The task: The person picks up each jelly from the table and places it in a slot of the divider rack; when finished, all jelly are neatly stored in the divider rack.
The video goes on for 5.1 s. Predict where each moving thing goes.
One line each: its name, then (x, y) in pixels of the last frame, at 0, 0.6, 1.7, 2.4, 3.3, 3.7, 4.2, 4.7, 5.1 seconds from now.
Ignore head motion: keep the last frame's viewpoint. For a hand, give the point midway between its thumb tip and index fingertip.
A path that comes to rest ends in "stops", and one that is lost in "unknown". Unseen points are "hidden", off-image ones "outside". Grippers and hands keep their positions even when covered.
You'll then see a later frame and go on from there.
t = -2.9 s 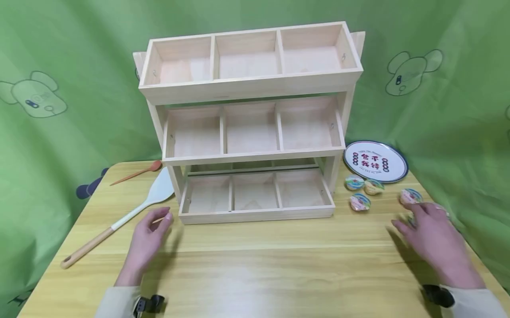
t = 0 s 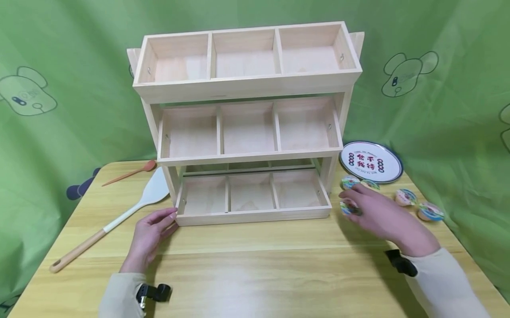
orange jelly cup with blue lid: (349, 208) (326, 203) (293, 199) (267, 199) (234, 198) (220, 199) (202, 201) (194, 202) (194, 204)
right hand: (353, 206) (330, 202) (297, 200) (272, 199) (237, 197) (225, 200) (209, 202) (204, 201) (202, 204)

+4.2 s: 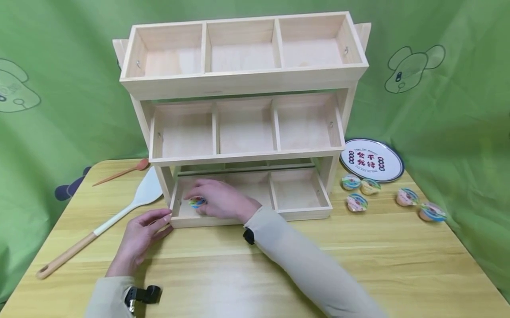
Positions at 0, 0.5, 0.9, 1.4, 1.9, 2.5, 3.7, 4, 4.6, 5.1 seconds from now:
orange jelly cup with blue lid: (198, 202) (189, 203) stops
right hand: (205, 203) (199, 202) (197, 205) (195, 207) (212, 203) (233, 203) (289, 194) (302, 194) (325, 194) (346, 193)

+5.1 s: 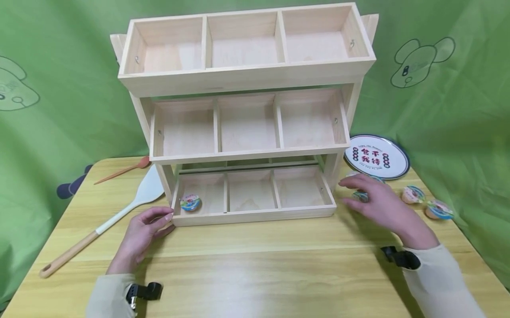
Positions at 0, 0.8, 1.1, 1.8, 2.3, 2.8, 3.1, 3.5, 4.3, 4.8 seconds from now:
pink jelly cup: (361, 197) (362, 200) (361, 200) (362, 200) (362, 199) (351, 199) (340, 201) (329, 201) (300, 195) (279, 192)
right hand: (351, 191) (364, 197) (365, 198) (366, 197) (363, 194) (352, 197) (344, 200) (331, 200) (301, 193) (280, 191)

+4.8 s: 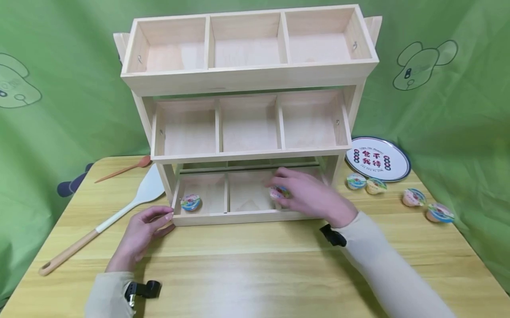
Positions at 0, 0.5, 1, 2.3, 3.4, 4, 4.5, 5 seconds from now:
pink jelly cup: (280, 193) (257, 194) (234, 198) (209, 203) stops
right hand: (281, 192) (260, 195) (238, 197) (219, 204) (232, 201) (267, 202) (292, 203) (320, 201)

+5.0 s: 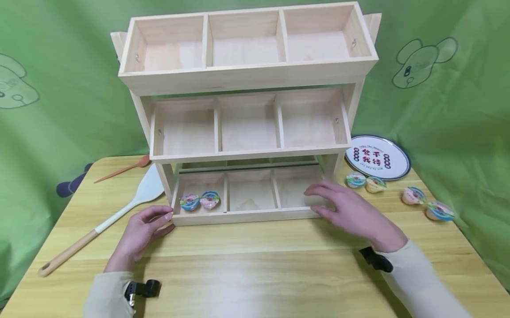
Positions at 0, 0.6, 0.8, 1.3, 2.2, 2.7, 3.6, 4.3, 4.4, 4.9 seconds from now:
yellow jelly cup: (375, 184) (375, 184) (375, 184) (375, 184) (376, 184) (378, 187) (373, 194) (351, 195) (345, 197) (323, 197)
right hand: (319, 200) (357, 193) (367, 188) (378, 181) (380, 183) (381, 186) (373, 193) (353, 196) (348, 197) (326, 196)

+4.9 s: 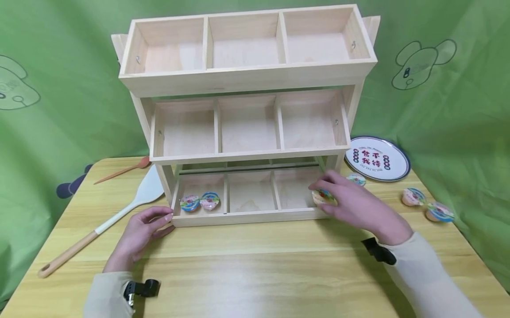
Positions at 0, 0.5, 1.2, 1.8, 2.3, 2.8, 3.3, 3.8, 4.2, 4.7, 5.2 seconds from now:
yellow jelly cup: (323, 198) (300, 196) (268, 195) (250, 196) (238, 200) stops
right hand: (326, 197) (303, 196) (272, 195) (254, 196) (245, 201) (243, 202) (249, 200) (269, 200) (290, 198) (316, 196) (348, 193)

